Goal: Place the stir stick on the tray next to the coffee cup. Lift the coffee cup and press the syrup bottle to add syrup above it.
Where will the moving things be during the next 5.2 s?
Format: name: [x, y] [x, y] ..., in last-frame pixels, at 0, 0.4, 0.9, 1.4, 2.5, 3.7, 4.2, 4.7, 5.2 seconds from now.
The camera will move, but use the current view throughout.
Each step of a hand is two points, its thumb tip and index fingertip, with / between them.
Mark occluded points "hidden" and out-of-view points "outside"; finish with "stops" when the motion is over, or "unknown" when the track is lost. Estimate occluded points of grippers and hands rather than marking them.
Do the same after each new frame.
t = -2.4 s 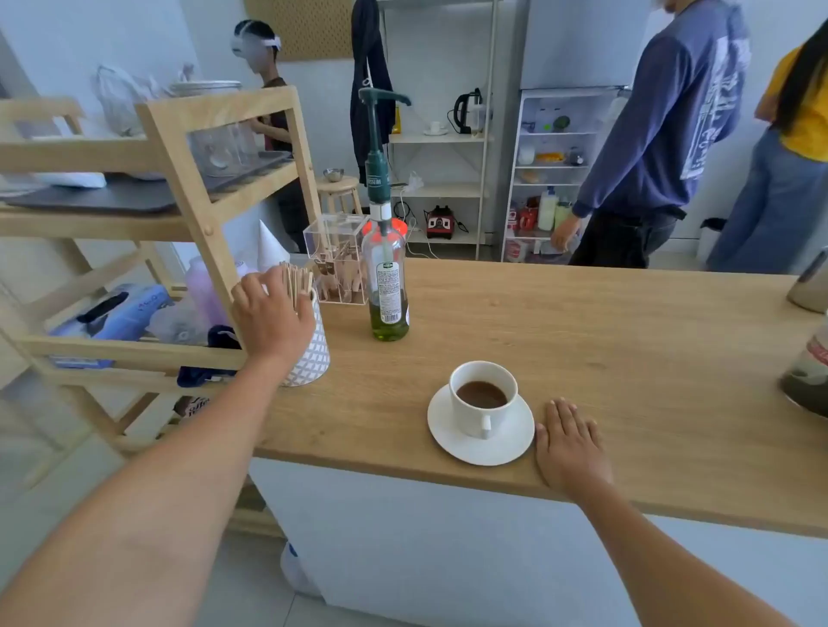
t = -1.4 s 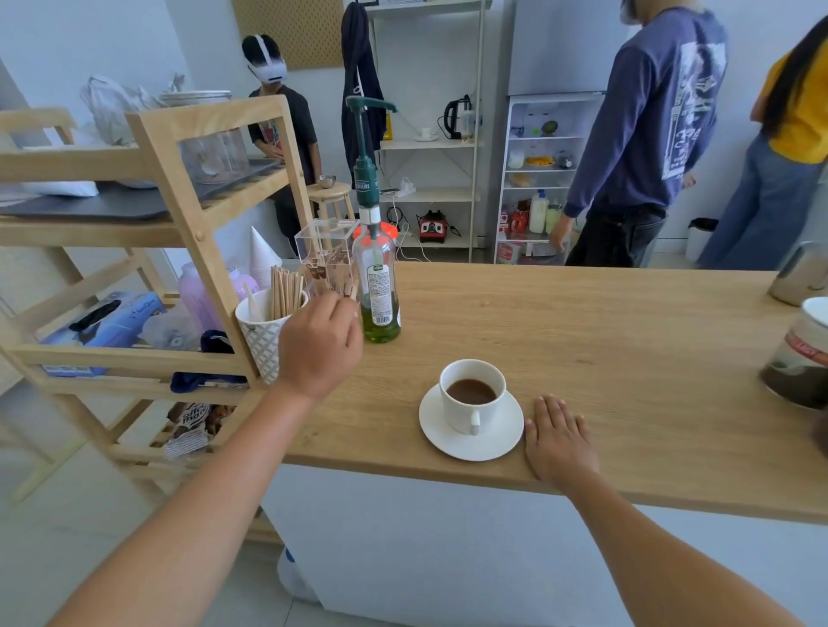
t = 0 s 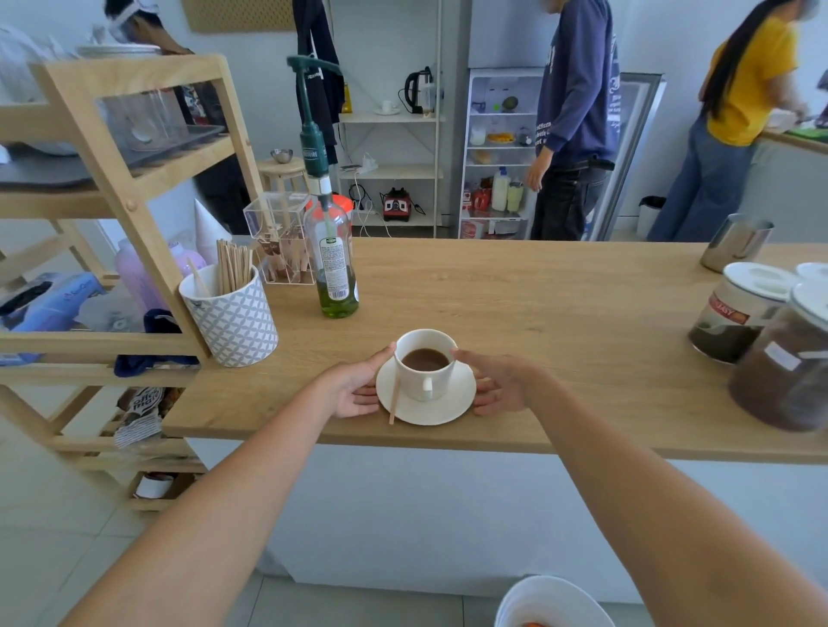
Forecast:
white coffee cup: [424, 363] [422, 357] [408, 313] [402, 304] [401, 299] [407, 289] [397, 233] [372, 171] [350, 125]
white saucer: [426, 389] [424, 381] [407, 330] [399, 317] [404, 312] stops
left hand: [401, 344]/[390, 377] [400, 341]/[384, 368] [389, 298]/[374, 321] [382, 287]/[366, 307] [366, 260]/[387, 285] [367, 249]/[391, 276] [361, 205]/[374, 219] [346, 154]/[350, 164] [275, 71]/[286, 92]
right hand: [446, 351]/[463, 375] [441, 350]/[459, 370] [423, 304]/[437, 320] [414, 294]/[427, 309] [396, 306]/[392, 320] [425, 298]/[420, 307] [423, 225]/[418, 241] [403, 156]/[401, 172] [383, 103]/[379, 124]

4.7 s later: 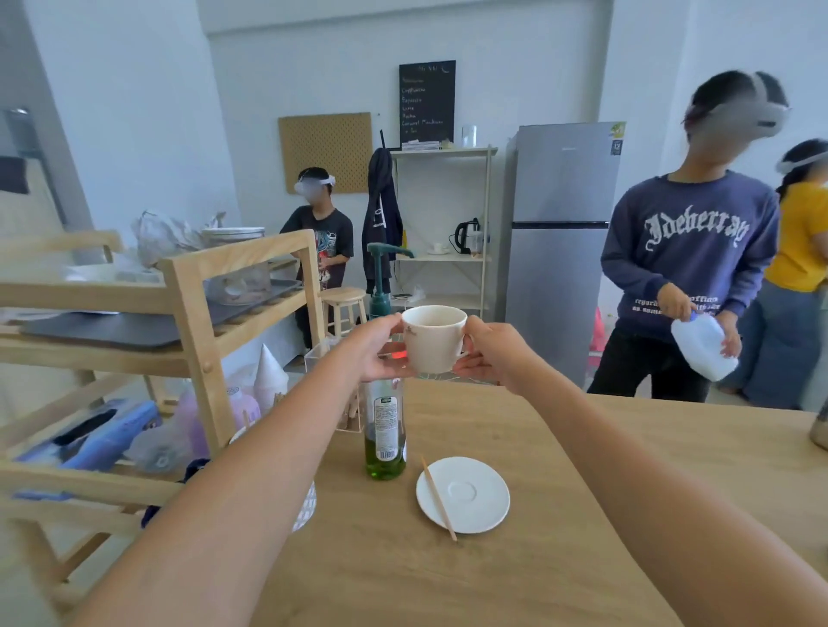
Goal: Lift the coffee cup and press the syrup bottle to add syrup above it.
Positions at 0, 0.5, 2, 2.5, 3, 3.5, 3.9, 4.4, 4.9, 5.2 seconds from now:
white coffee cup: [433, 339] [417, 298] [417, 311] [416, 328] [414, 314] [416, 317] [415, 328] [439, 378] [458, 438] [463, 457]
left hand: [410, 324]/[413, 333] [356, 256]/[363, 272] [396, 247]/[402, 256] [394, 260]/[402, 264] [395, 238]/[399, 252] [380, 257]/[361, 268] [391, 313]/[393, 332] [412, 363]/[421, 374] [436, 426]/[444, 436] [444, 446]/[449, 449]
right hand: [467, 331]/[465, 347] [450, 284]/[445, 302] [447, 303]/[447, 319] [446, 321]/[446, 338] [442, 303]/[444, 322] [446, 307]/[446, 325] [449, 318]/[448, 336] [471, 366]/[470, 384] [484, 435]/[484, 447] [490, 457]/[487, 467]

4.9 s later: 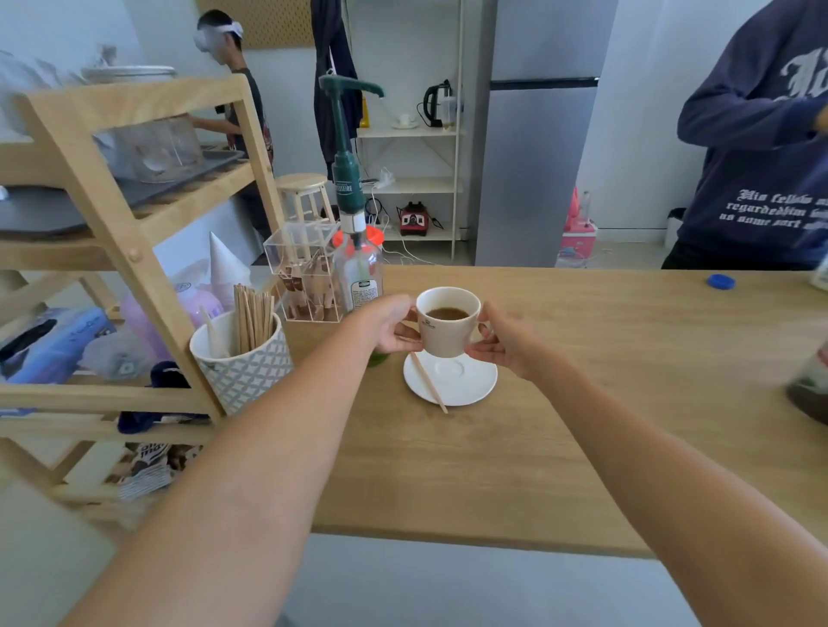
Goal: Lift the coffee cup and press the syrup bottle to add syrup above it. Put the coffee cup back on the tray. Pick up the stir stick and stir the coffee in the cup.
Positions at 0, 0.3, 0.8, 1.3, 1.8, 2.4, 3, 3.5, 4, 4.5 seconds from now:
white coffee cup: [448, 321] [453, 340] [452, 350] stops
wooden stir stick: [430, 383] [430, 383] [430, 383] [430, 383] [430, 383] [432, 378] [474, 310] [470, 322] [467, 328] [458, 331]
left hand: [422, 310]/[432, 320] [432, 330]/[437, 333] [424, 341]/[436, 341] [405, 344]/[401, 367] [397, 388]/[381, 366] stops
right hand: [475, 316]/[475, 328] [480, 337]/[478, 347] [479, 350]/[477, 359] [477, 366]/[491, 363] [451, 418]/[442, 406] [434, 413]/[423, 409] [502, 296]/[492, 299] [484, 289]/[480, 298] [469, 277]/[469, 287] [456, 273]/[457, 286]

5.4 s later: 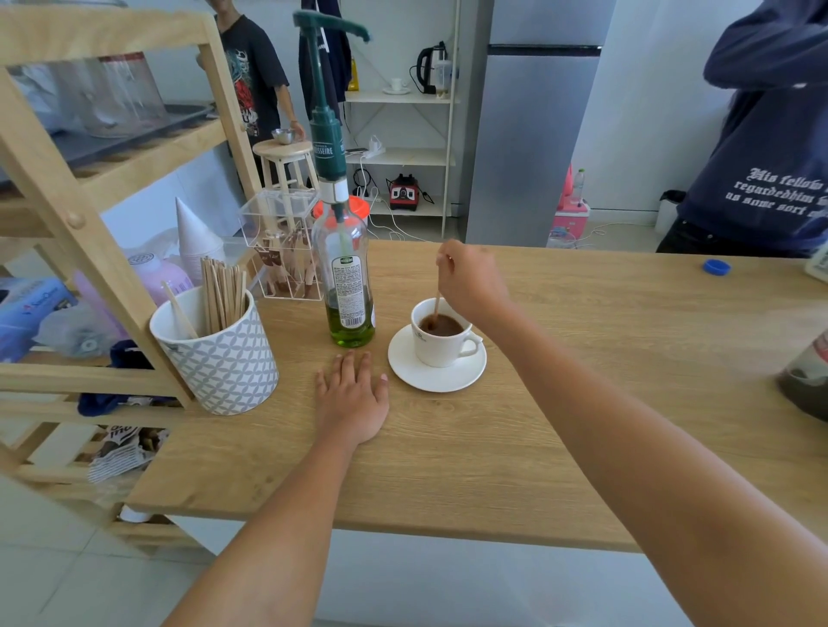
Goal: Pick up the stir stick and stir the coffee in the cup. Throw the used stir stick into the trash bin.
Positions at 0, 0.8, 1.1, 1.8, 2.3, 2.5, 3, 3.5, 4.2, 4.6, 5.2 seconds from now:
wooden stir stick: [437, 303] [448, 293] [482, 295] [487, 327] [486, 340] [503, 369] [763, 563] outside hidden hidden hidden
left hand: [381, 372]/[364, 348] [381, 371]/[364, 347] [382, 371]/[365, 347] [379, 370]/[364, 347] [381, 373]/[366, 350] [399, 397]/[389, 370] [580, 484]/[569, 448] [645, 502]/[626, 453] [641, 502]/[623, 453] [642, 505]/[622, 455] [471, 409]/[453, 413]
right hand: [447, 250]/[441, 263] [481, 243]/[469, 252] [546, 288]/[533, 280] [544, 345]/[536, 331] [537, 385]/[532, 365] [552, 425]/[549, 403] outside outside outside outside [605, 452]/[603, 436]

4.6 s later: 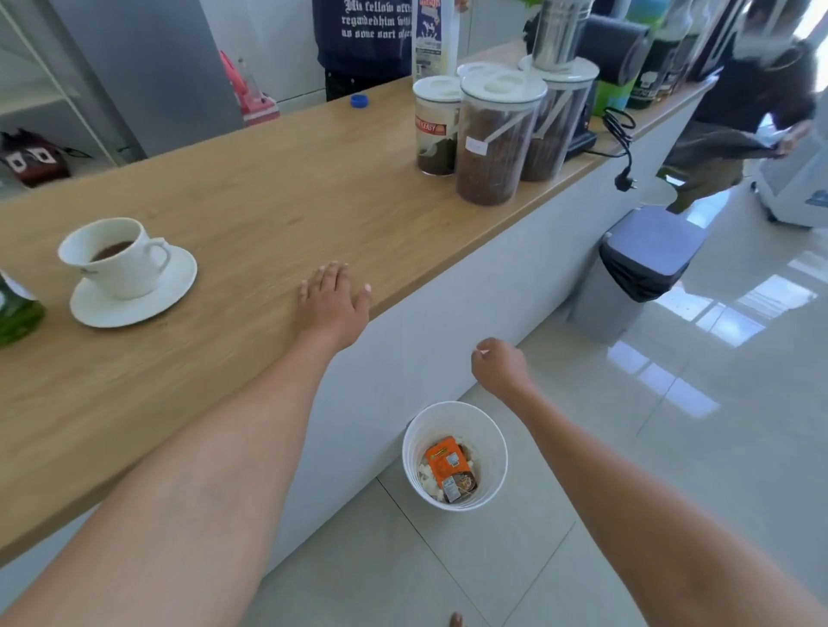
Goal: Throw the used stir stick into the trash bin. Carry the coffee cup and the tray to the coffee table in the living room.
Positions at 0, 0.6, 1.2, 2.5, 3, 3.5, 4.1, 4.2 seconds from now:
white coffee cup: [114, 257] [114, 257] [114, 257] [294, 211] [671, 267] outside outside outside
white saucer: [135, 287] [135, 287] [135, 287] [296, 245] [644, 300] outside outside outside
left hand: [363, 285]/[341, 264] [182, 300]/[177, 319] [19, 253]/[34, 307] [262, 186]/[254, 224] [659, 222]/[605, 260] outside outside outside
right hand: [479, 348]/[478, 343] [310, 262]/[310, 255] [132, 217]/[186, 253] [311, 199]/[337, 233] [716, 265]/[706, 308] outside outside outside

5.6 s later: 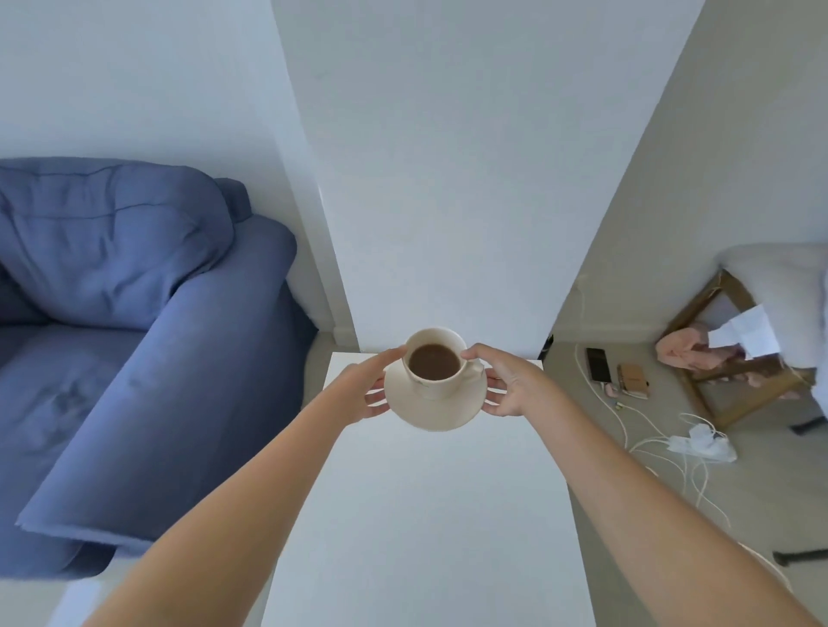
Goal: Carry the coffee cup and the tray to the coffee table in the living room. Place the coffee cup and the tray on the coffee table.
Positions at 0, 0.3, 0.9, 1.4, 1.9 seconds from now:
white coffee cup: [435, 362] [438, 354] [437, 380] [433, 393] [432, 398]
left hand: [411, 349]/[398, 368] [419, 343]/[413, 358] [420, 372]/[415, 380] [416, 387]/[412, 393] [416, 390]/[412, 399]
right hand: [457, 359]/[470, 366] [460, 353]/[467, 357] [455, 380]/[460, 384] [450, 396]/[453, 395] [447, 399]/[451, 403]

